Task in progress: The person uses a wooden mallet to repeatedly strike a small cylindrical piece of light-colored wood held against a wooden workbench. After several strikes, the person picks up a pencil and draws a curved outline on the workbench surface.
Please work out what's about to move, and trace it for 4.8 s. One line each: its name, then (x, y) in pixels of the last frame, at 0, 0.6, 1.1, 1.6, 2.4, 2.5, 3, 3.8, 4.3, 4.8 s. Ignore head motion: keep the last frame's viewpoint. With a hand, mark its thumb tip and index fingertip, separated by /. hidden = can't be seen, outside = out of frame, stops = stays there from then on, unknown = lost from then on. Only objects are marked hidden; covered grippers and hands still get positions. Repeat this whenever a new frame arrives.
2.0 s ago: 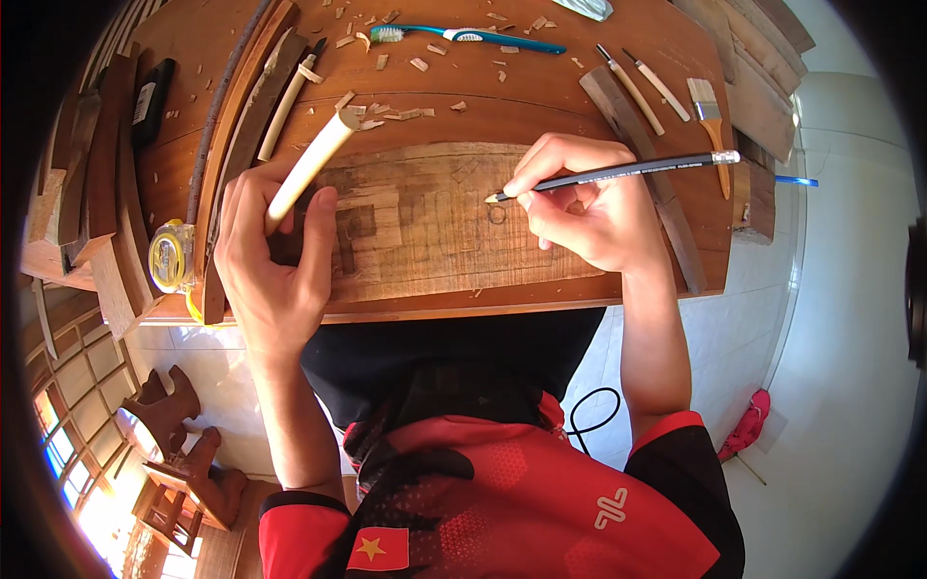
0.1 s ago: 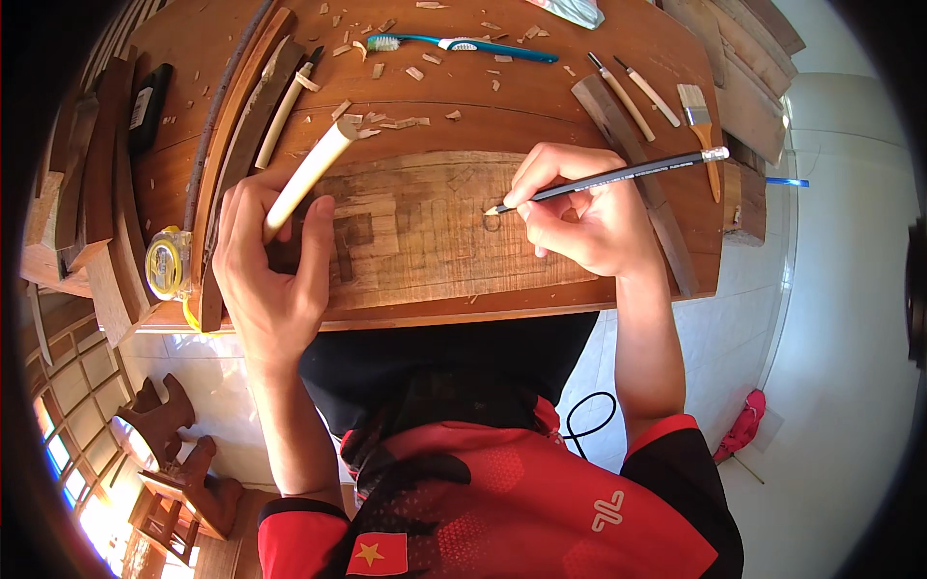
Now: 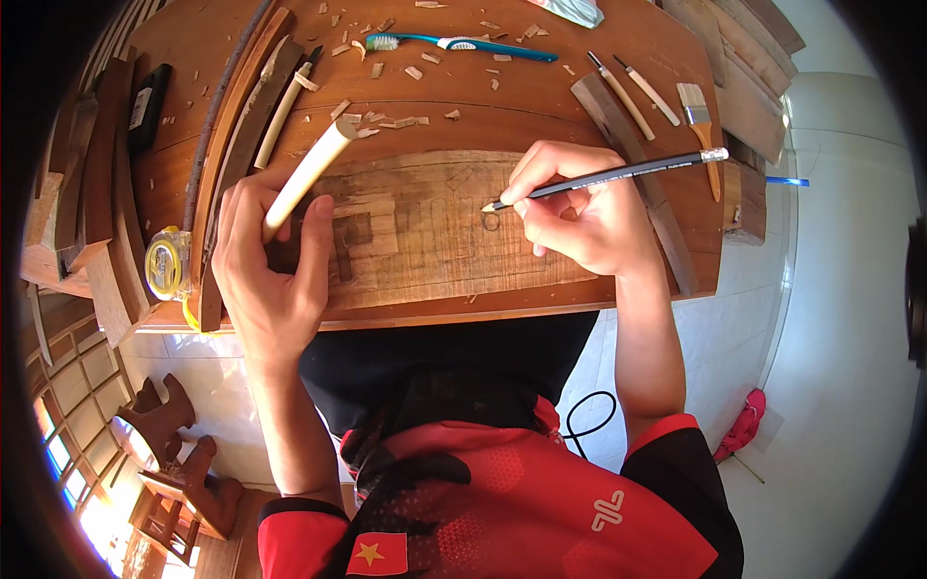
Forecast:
black pencil: (605, 177) (607, 178) (614, 176) (618, 175) (627, 187) (627, 189) (631, 198) (617, 262) stops
carving tool with pale cylindrical wooden handle: (309, 175) (306, 175) (304, 176) (303, 175) (299, 173) (300, 174) (298, 173) (291, 174) stops
left hand: (317, 199)/(299, 200) (317, 199)/(300, 193) (318, 199)/(301, 187) (317, 199)/(301, 186) (316, 198)/(303, 190) (316, 198)/(303, 188) (315, 192)/(303, 177) stops
right hand: (524, 208)/(515, 205) (519, 200)/(510, 193) (518, 188)/(518, 180) (522, 181)/(520, 171) (528, 193)/(531, 186) (527, 195)/(533, 190) (530, 211)/(538, 208) (528, 238)/(532, 227) (523, 240)/(528, 229) (531, 232)/(537, 221)

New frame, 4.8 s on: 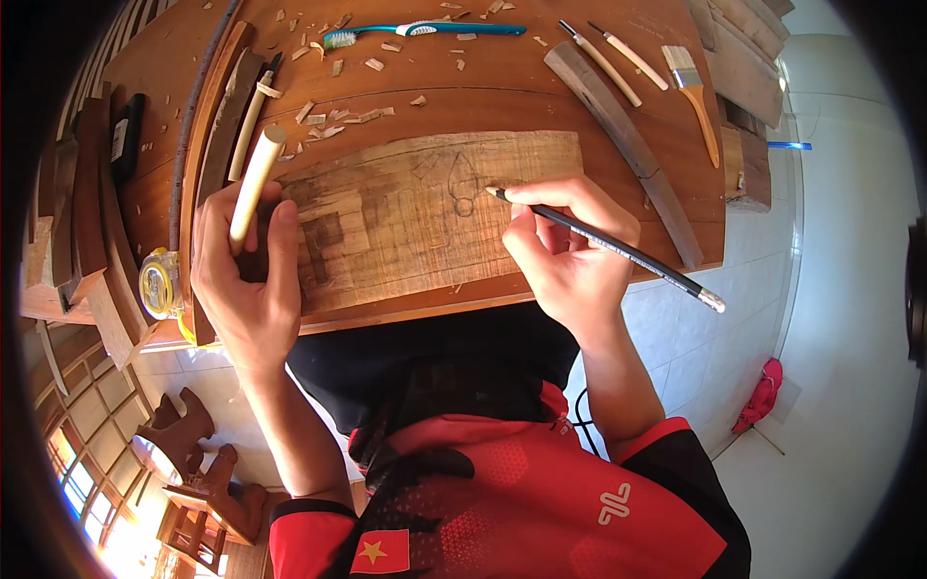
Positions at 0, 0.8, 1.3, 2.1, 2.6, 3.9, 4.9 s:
black pencil: (608, 243) (607, 250) (621, 252) (603, 240) (610, 248) (636, 243) (633, 228)
right hand: (512, 214)/(515, 202) (515, 215)/(518, 201) (529, 207)/(539, 196) (509, 223)/(508, 209) (514, 230)/(518, 217) (541, 208)/(549, 201) (567, 205)/(553, 185)

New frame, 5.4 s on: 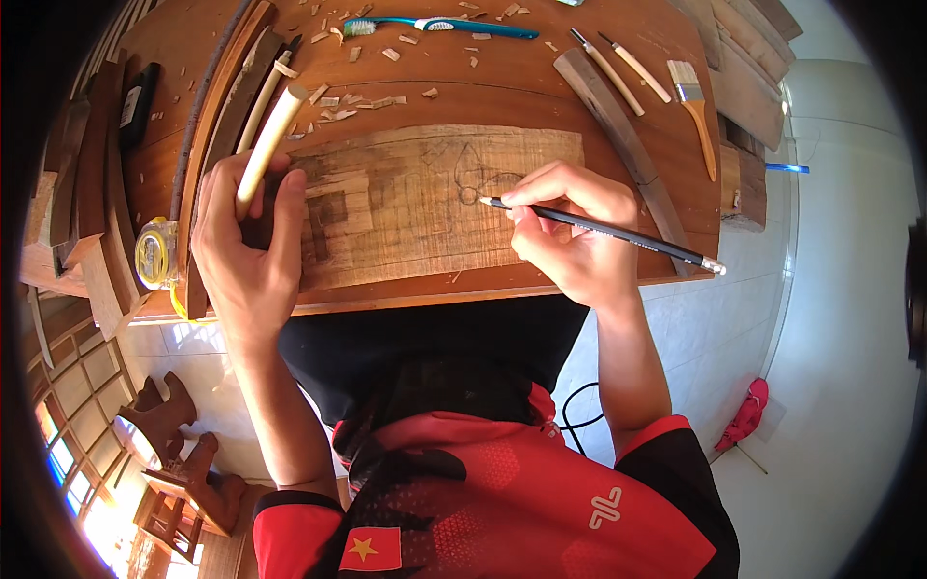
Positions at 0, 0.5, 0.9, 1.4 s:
black pencil: (605, 229) (605, 226) (604, 216) (595, 275)
carving tool with pale cylindrical wooden handle: (268, 145) (270, 143) (274, 145) (330, 105)
wide wooden board with pencil sketch: (419, 203) (419, 201) (419, 204) (412, 220)
left hand: (292, 173)/(280, 161) (294, 173)/(278, 162) (300, 174)/(281, 167) (329, 135)/(305, 116)
right hand: (515, 212)/(516, 204) (520, 213)/(515, 205) (516, 207)/(513, 196) (502, 262)/(499, 249)

